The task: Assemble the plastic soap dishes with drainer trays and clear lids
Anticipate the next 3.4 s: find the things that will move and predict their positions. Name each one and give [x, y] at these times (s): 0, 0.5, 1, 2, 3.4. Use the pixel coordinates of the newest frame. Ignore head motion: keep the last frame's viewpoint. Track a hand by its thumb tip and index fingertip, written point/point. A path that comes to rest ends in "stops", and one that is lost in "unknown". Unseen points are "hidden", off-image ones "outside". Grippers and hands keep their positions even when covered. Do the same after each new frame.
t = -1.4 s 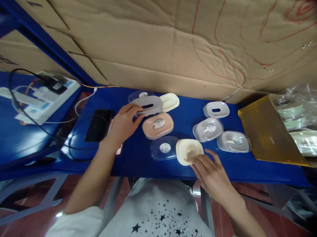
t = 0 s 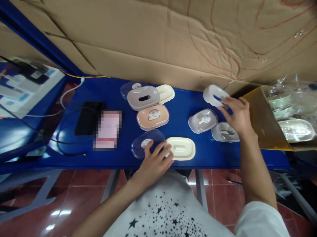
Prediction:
clear oval lid with sticker: [147, 144] [140, 145] [140, 145] [175, 145] [176, 142]
white slotted soap dish body: [216, 96] [178, 145] [175, 146] [175, 148] [175, 144]
left hand: [172, 158]/[173, 156] [169, 158]/[171, 150] [167, 156]/[166, 153] [171, 159]/[175, 146] [171, 156]/[175, 145]
right hand: [220, 109]/[216, 105] [187, 160]/[175, 156] [186, 159]/[179, 154] [187, 158]/[189, 144] [185, 122]/[179, 114]

